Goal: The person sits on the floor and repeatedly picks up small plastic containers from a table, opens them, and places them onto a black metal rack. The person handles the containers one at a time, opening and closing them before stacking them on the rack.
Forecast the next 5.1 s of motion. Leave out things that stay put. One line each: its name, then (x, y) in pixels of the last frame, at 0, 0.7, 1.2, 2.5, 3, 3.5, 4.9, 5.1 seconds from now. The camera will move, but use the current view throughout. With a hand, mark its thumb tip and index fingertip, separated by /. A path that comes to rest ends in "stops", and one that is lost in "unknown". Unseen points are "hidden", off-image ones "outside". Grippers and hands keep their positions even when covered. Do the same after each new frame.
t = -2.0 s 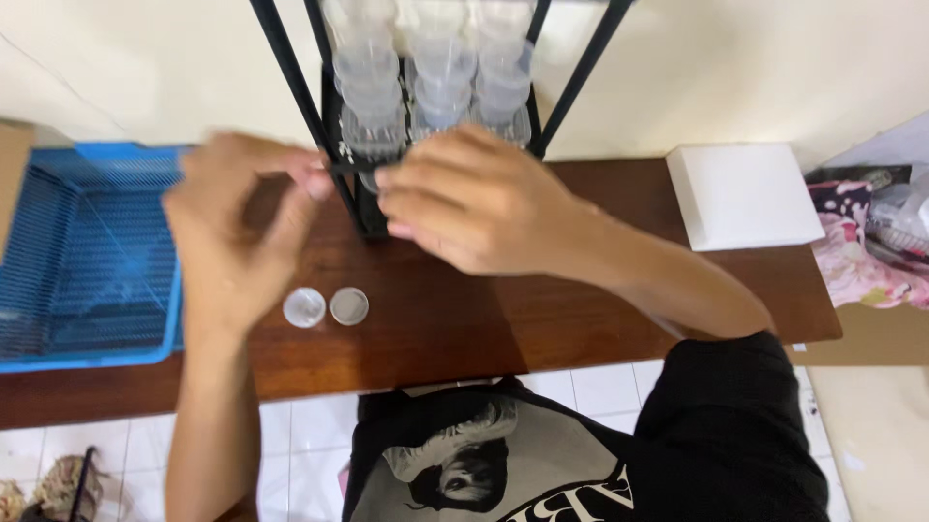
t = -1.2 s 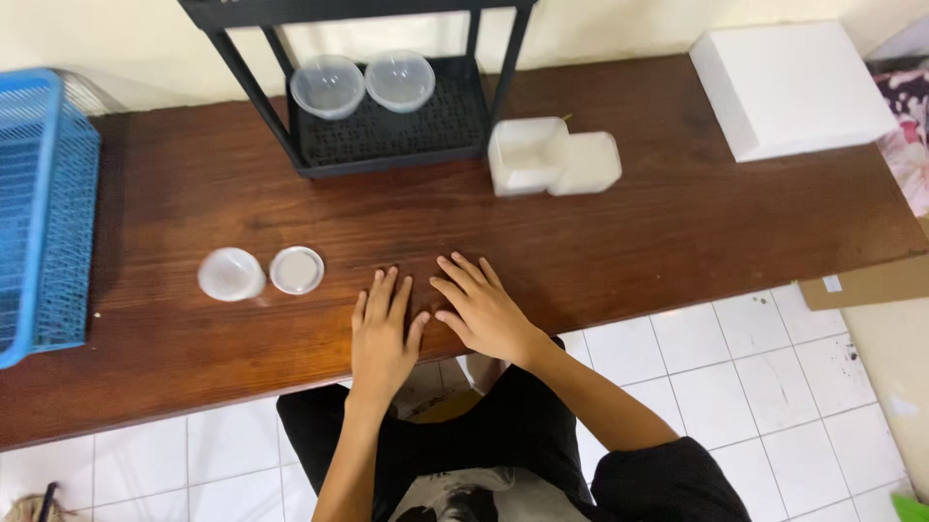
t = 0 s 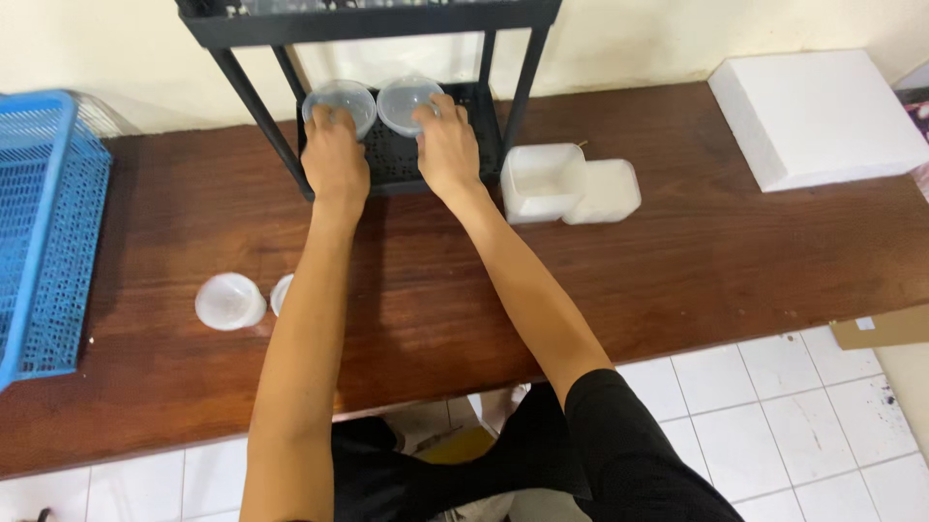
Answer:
round clear lidded container: (340, 107) (331, 139) (364, 290) (373, 306) outside hidden outside hidden
round clear lidded container: (409, 104) (408, 142) (451, 288) (497, 301) outside hidden outside outside
left hand: (354, 149)/(344, 123) (333, 168)/(341, 149) (360, 295)/(366, 277) (408, 313)/(271, 265) (381, 92)/outside outside outside unknown
right hand: (425, 141)/(418, 119) (419, 155)/(416, 147) (457, 280)/(456, 274) (467, 332)/(511, 245) (512, 121)/outside outside outside outside

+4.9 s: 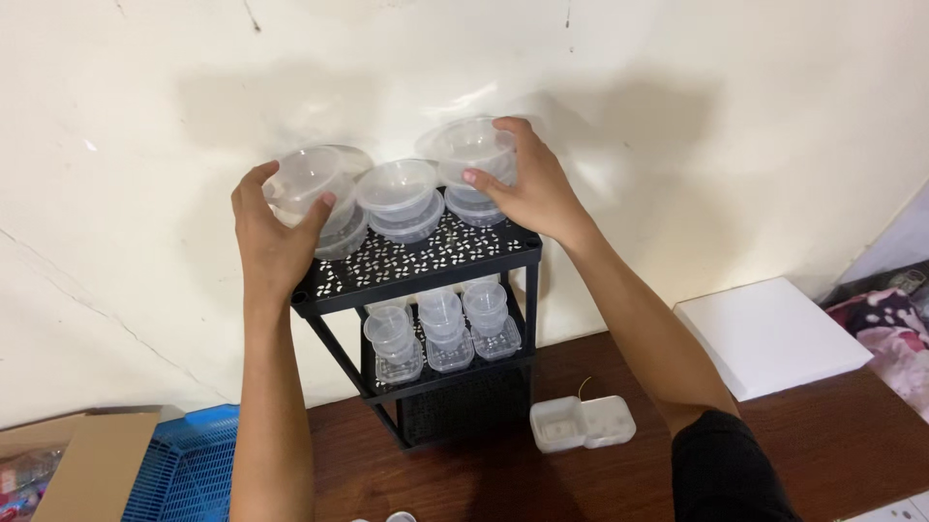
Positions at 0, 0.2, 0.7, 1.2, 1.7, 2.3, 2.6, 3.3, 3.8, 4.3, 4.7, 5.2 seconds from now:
stack of rectangular plastic tubs: (557, 425) (557, 425) (557, 425) (557, 425) (557, 425) (557, 425) (557, 425) (557, 425) (557, 411) (490, 489) (457, 519) (455, 515)
stack of rectangular plastic lids: (608, 421) (608, 421) (608, 421) (608, 421) (608, 421) (608, 421) (608, 421) (608, 421) (605, 408) (542, 476) (511, 497) (514, 498)
left hand: (326, 200)/(269, 164) (328, 198)/(254, 156) (331, 198)/(245, 156) (338, 204)/(250, 157) (328, 243)/(216, 211) (479, 476)/(463, 454) (496, 511)/(478, 483) (519, 512)/(492, 479) (564, 425)/(528, 398) (497, 513)/(462, 477) outside/(427, 497) outside/(430, 491)
right hand: (466, 173)/(499, 120) (463, 175)/(503, 104) (468, 175)/(511, 108) (465, 176)/(507, 110) (490, 219)/(539, 142) (515, 494)/(511, 445) (529, 517)/(528, 481) (603, 443)/(619, 423) (598, 427)/(611, 391) (544, 492)/(549, 454) (510, 513)/(516, 476) (518, 512)/(524, 483)

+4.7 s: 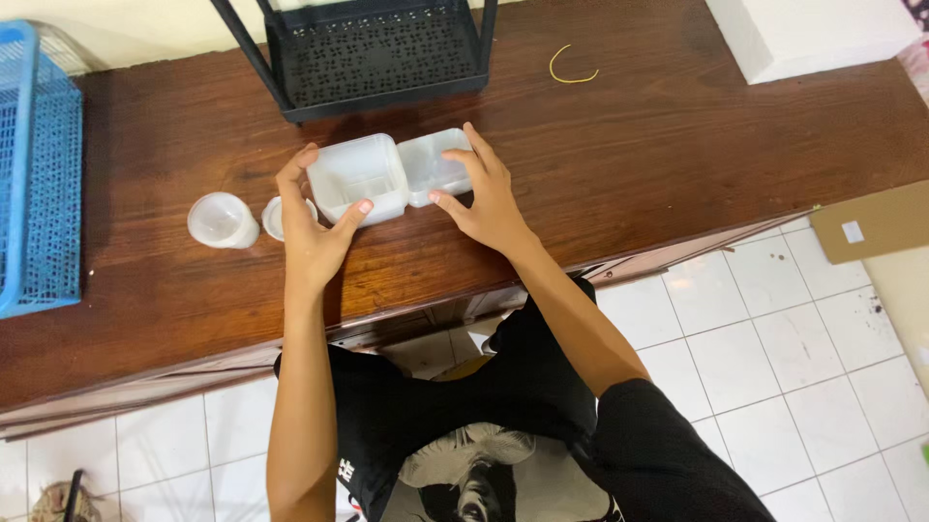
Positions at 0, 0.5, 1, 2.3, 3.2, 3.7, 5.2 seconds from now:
clear rectangular tub: hidden (354, 171) (351, 166) (409, 258) (410, 267) (413, 257) (419, 264)
clear rectangular lid: hidden (439, 159) (440, 159) (447, 246) (409, 260) (412, 251) (419, 259)
left hand: (372, 201)/(312, 149) (366, 196)/(314, 136) (367, 194)/(310, 127) (426, 288)/(373, 224) (415, 297)/(382, 228) (399, 268)/(380, 228) (406, 270)/(384, 230)
right hand: (432, 197)/(445, 152) (442, 193)/(454, 156) (444, 192)/(462, 156) (449, 293)/(442, 205) (418, 300)/(393, 245) (426, 259)/(415, 219) (439, 310)/(433, 227)

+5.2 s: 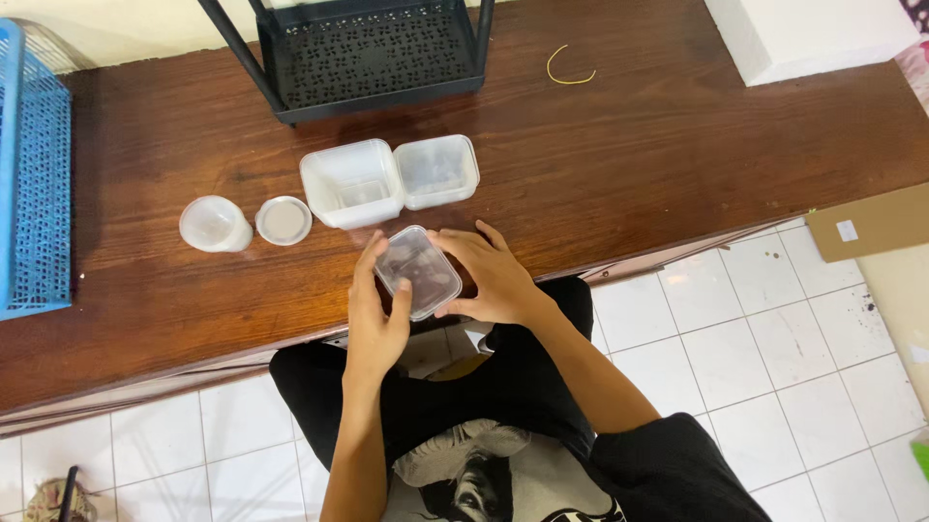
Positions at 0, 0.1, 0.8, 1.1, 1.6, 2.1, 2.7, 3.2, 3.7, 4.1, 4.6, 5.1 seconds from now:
clear rectangular tub: (418, 274) (419, 277) (422, 233) (352, 40) (316, 26) (302, 22) stops
clear rectangular lid: (418, 270) (419, 273) (422, 226) (349, 30) (314, 16) (299, 12) stops
clear rectangular tub: hidden hidden hidden hidden hidden hidden hidden (359, 177) (356, 177) (356, 167) (396, 154) (425, 233)
clear rectangular lid: hidden hidden hidden hidden hidden hidden hidden (428, 167) (429, 166) (432, 162) (440, 163) (458, 160)
left hand: (406, 280)/(384, 240) (403, 282)/(388, 239) (425, 286)/(367, 204) (347, 74)/(318, 22) (332, 71)/(306, 60) (328, 76)/(278, 40) (343, 76)/(307, 68) (366, 221)/(349, 130) (366, 215)/(356, 139) (369, 208)/(358, 126) (403, 212)/(396, 117) (432, 283)/(430, 198)
right hand: (438, 321)/(432, 237) (436, 319)/(431, 243) (438, 277)/(435, 192) (374, 107)/(362, 6) (335, 78)/(328, 3) (332, 70)/outside (346, 73)/(345, 26) (437, 195)/(424, 128) (437, 196)/(428, 128) (440, 187)/(434, 124) (462, 202)/(439, 132) (482, 193)/(463, 142)

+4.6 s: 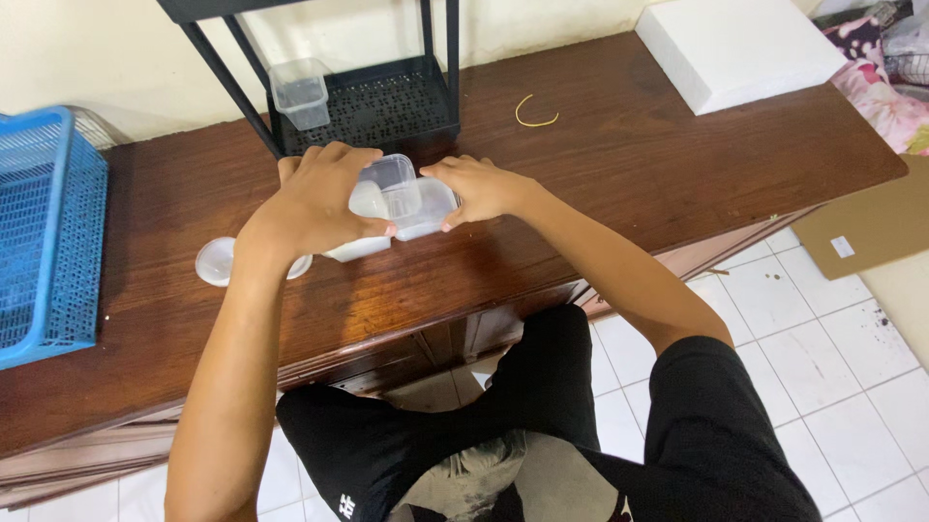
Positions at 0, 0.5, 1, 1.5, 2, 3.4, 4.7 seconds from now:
clear rectangular tub: (380, 188) (412, 257) (409, 270) (405, 266) (400, 266) (399, 288) (410, 281)
clear rectangular lid: (427, 199) (442, 194) (502, 223) (499, 227) (476, 238) (395, 280) (409, 275)
left hand: (390, 239)/(379, 157) (422, 303)/(415, 226) (424, 308)/(409, 236) (402, 330)/(367, 259) (406, 303)/(354, 257) (405, 319)/(366, 265) (390, 297)/(374, 271)
right hand: (449, 232)/(424, 171) (467, 222)/(446, 178) (527, 248)/(505, 204) (531, 255)/(509, 194) (513, 268)/(489, 207) (393, 326)/(369, 267) (422, 268)/(405, 242)

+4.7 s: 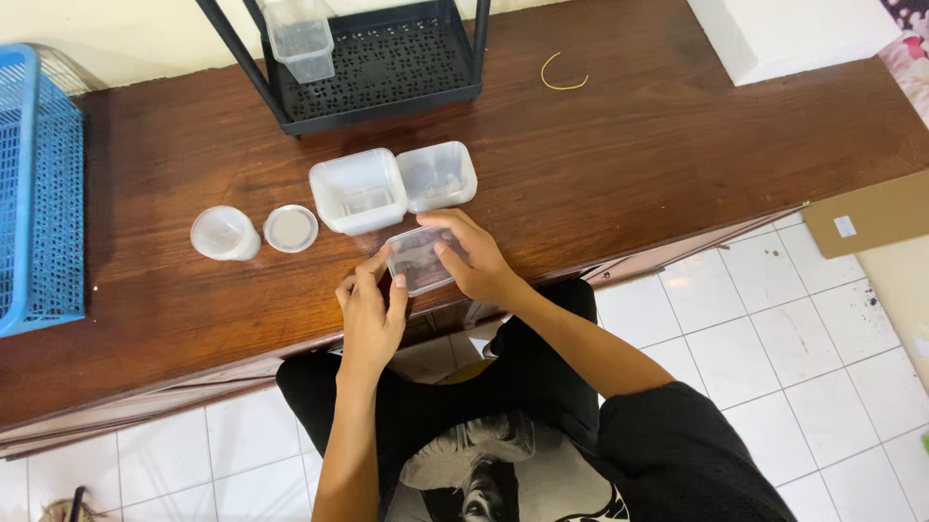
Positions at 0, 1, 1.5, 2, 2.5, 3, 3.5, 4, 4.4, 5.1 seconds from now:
clear rectangular tub: (425, 262) (428, 267) (436, 263) (395, 55) (370, 37) (362, 25) stops
clear rectangular lid: (425, 257) (428, 262) (436, 258) (393, 45) (368, 31) (361, 16) stops
clear rectangular tub: hidden hidden hidden hidden hidden hidden hidden (359, 179) (356, 183) (395, 276)
clear rectangular lid: hidden hidden hidden hidden hidden hidden hidden (432, 167) (431, 166) (485, 227)
left hand: (401, 277)/(385, 248) (389, 276)/(384, 242) (391, 259)/(391, 231) (370, 78)/(334, 40) (373, 88)/(345, 48) (365, 83)/(334, 24) (357, 132)/(330, 97) (379, 226)/(350, 143) (375, 223)/(340, 137) (413, 328)/(388, 235)
right hand: (437, 249)/(421, 219) (460, 302)/(434, 241) (463, 289)/(450, 241) (416, 106)/(428, 47) (381, 74)/(390, 35) (367, 59)/(378, 18) (414, 98)/(418, 68) (445, 201)/(440, 132) (448, 195)/(450, 129) (497, 260)/(506, 189)

